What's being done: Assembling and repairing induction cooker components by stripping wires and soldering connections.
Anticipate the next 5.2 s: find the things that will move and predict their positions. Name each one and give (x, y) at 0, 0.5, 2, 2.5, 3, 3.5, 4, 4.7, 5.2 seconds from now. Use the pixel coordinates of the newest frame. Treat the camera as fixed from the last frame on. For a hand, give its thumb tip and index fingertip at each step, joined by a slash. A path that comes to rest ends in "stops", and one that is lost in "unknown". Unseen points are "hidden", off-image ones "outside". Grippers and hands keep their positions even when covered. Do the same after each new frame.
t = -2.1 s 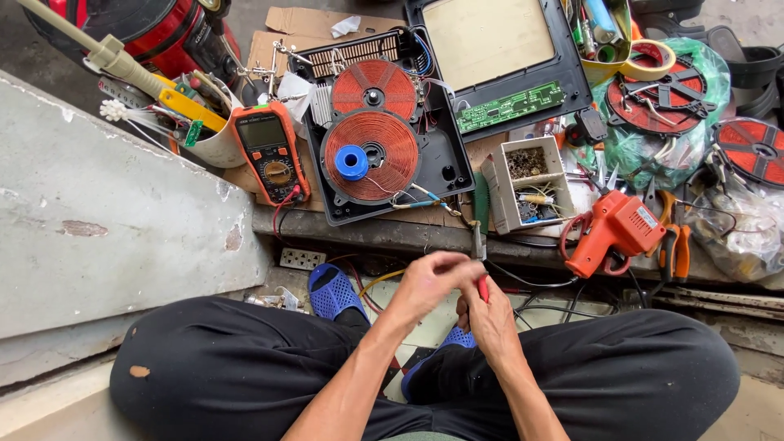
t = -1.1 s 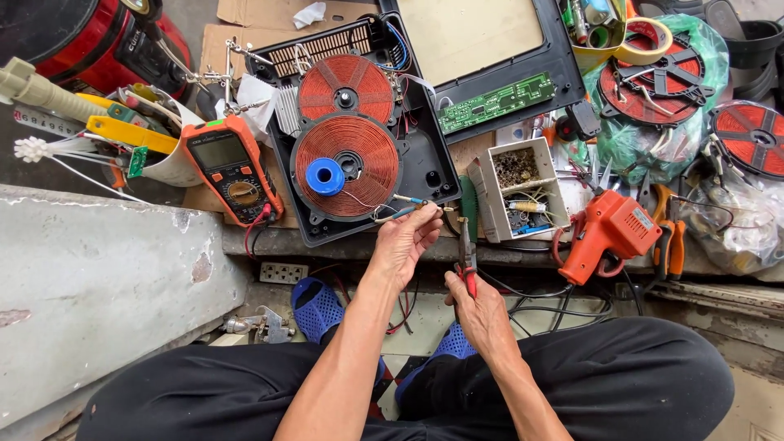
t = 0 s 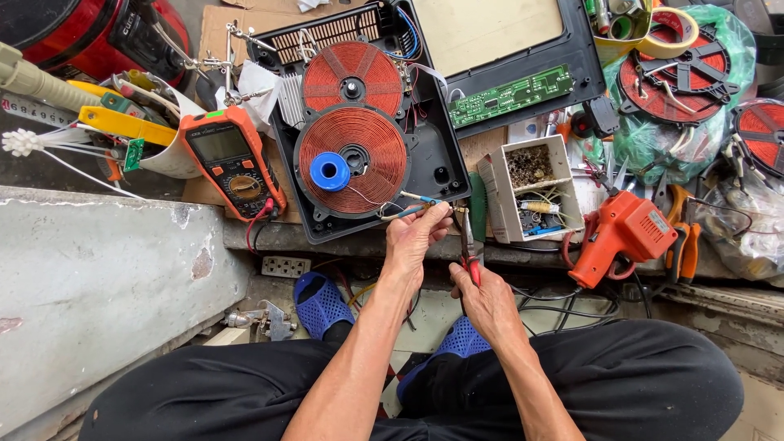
red-handled long-nose pliers: (469, 250) (469, 251) (473, 280) (467, 307) (485, 276) (487, 268) (484, 242) (494, 238) (485, 242)
coil lead wire with blue sleeve: (424, 201) (425, 203) (428, 210) (428, 210) (428, 210) (439, 207) (451, 205) stops
small brass terminal connector: (459, 209) (459, 212) (466, 242) (459, 265) (480, 234) (482, 228) (469, 205) (469, 201) (462, 205)
left hand: (446, 208)/(438, 208) (446, 207)/(440, 208) (466, 258)/(456, 245) (448, 270)/(448, 257) (461, 192)/(468, 185) (441, 228)/(441, 224) (460, 214)/(460, 210) (452, 210)/(452, 206) (454, 208)/(453, 207)
right hand: (452, 266)/(454, 293) (455, 268)/(466, 289) (456, 293)/(459, 324) (453, 330)/(456, 352) (467, 293)/(473, 315) (471, 283)/(476, 301) (473, 259)/(479, 276) (487, 262)/(496, 273) (481, 264)/(491, 275)

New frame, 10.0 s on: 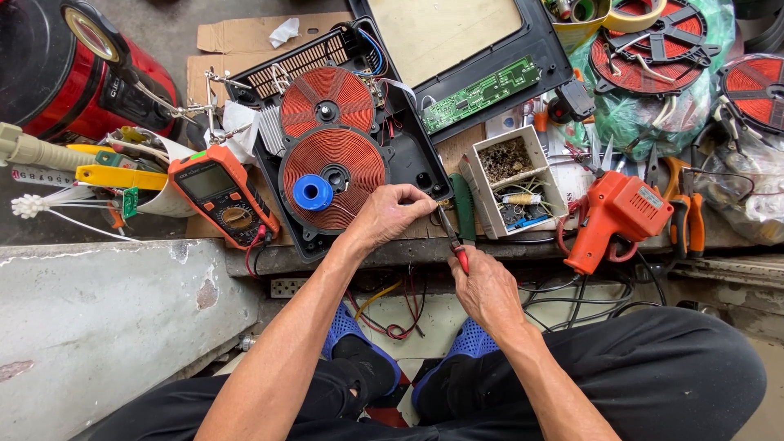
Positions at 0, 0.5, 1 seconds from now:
coil lead wire with blue sleeve: (434, 203) (434, 203) (399, 211)
left hand: (433, 209)/(432, 207) (434, 208)/(433, 205) (414, 225)/(413, 200)
right hand: (450, 259)/(456, 260) (437, 262)/(455, 268) (455, 250)/(470, 242)

